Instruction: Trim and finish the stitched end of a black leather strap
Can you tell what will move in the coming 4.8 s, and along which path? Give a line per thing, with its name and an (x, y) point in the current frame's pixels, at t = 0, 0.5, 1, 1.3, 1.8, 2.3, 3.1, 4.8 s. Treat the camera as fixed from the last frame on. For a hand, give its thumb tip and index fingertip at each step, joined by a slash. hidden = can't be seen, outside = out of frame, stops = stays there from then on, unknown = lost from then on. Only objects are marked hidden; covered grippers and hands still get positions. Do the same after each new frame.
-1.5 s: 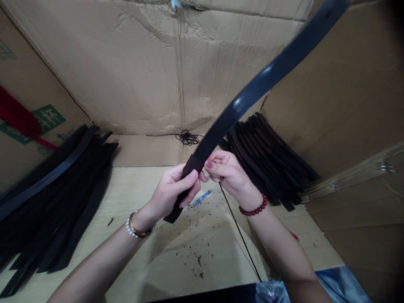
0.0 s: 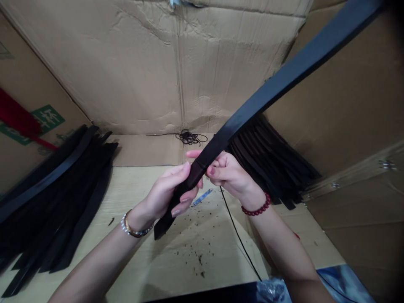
long curved black strap: (202, 163) (197, 161) (196, 153) (196, 156) (197, 156) (198, 154) (197, 153) (200, 168)
left hand: (191, 163)/(201, 187) (193, 164)/(193, 192) (190, 154)/(200, 172) (189, 156)/(201, 186) (194, 162)/(200, 188) (197, 160)/(199, 174) (190, 155)/(198, 176) (186, 156)/(201, 186)
right hand: (202, 171)/(189, 160) (193, 179)/(188, 165) (197, 161)/(201, 167) (199, 167)/(193, 167) (198, 171)/(188, 163) (196, 161)/(203, 168) (195, 163)/(204, 165) (198, 184)/(196, 174)

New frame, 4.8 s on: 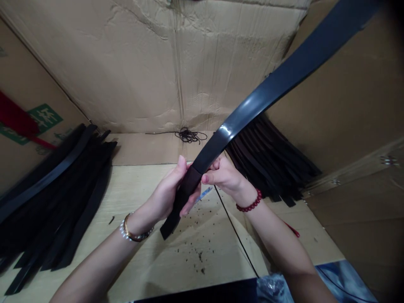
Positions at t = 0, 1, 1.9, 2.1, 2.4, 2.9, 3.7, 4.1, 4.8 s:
long curved black strap: (199, 166) (196, 167) (200, 162) (195, 152) (195, 160) (191, 152) (196, 160) (197, 152) (197, 157)
left hand: (184, 154)/(200, 184) (173, 157)/(194, 207) (186, 156)/(197, 181) (195, 158)/(196, 172) (185, 156)/(197, 190) (186, 151)/(188, 169) (191, 160)/(197, 185) (193, 157)/(199, 172) (188, 155)/(198, 181)

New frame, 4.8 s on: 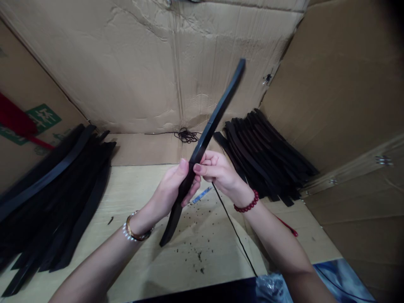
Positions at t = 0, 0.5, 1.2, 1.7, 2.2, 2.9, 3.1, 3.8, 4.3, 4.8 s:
left hand: (187, 155)/(197, 181) (185, 155)/(195, 183) (198, 159)/(193, 174) (185, 154)/(196, 191) (176, 153)/(195, 199) (185, 153)/(196, 192) (190, 155)/(196, 177) (191, 154)/(195, 177) (181, 150)/(192, 185) (186, 156)/(197, 191)
right hand: (193, 168)/(196, 167) (194, 166)/(192, 169) (192, 163)/(200, 163) (193, 168)/(191, 168) (195, 176)/(188, 168) (196, 174)/(188, 168) (193, 165)/(200, 164) (192, 163)/(199, 163) (193, 164)/(187, 160) (195, 171)/(191, 164)

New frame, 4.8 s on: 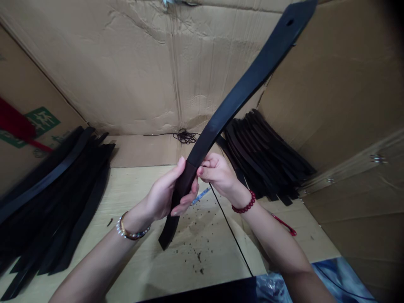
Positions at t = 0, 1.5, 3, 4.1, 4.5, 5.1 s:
long curved black strap: (194, 160) (188, 152) (188, 154) (198, 159) (190, 154) (192, 154)
left hand: (184, 157)/(195, 191) (183, 152)/(193, 179) (182, 152)/(191, 184) (184, 154)/(198, 181) (183, 153)/(193, 186) (184, 152)/(192, 172)
right hand: (193, 172)/(190, 165) (191, 161)/(191, 164) (191, 164)/(191, 166) (193, 165)/(195, 163) (193, 162)/(191, 163) (193, 159)/(199, 164)

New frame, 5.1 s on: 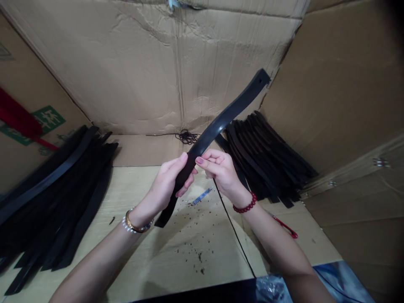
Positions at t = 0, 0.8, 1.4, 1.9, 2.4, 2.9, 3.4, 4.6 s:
long curved black strap: (194, 154) (192, 155) (193, 154) (198, 154) (201, 159) (196, 154) (194, 154) (197, 159)
left hand: (187, 152)/(195, 172) (185, 151)/(194, 185) (187, 152)/(193, 174) (198, 160)/(198, 177) (190, 157)/(196, 190) (189, 155)/(190, 184) (187, 153)/(190, 184) (187, 156)/(197, 190)
right hand: (196, 159)/(201, 164) (194, 165)/(192, 164) (194, 161)/(198, 166) (194, 163)/(206, 165) (195, 169)/(194, 165) (190, 170)/(201, 170) (190, 166)/(198, 174) (196, 170)/(185, 163)

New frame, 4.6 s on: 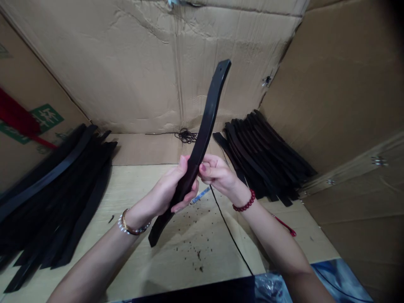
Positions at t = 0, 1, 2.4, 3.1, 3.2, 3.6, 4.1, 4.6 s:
left hand: (186, 155)/(196, 189) (197, 158)/(198, 172) (189, 153)/(196, 179) (188, 151)/(195, 173) (191, 152)/(193, 171) (190, 152)/(201, 179) (188, 153)/(197, 191) (185, 149)/(194, 181)
right hand: (195, 169)/(184, 162) (196, 160)/(204, 162) (194, 164)/(205, 164) (195, 158)/(204, 163) (196, 157)/(204, 163) (196, 168)/(194, 163) (197, 165)/(192, 167) (195, 160)/(197, 163)

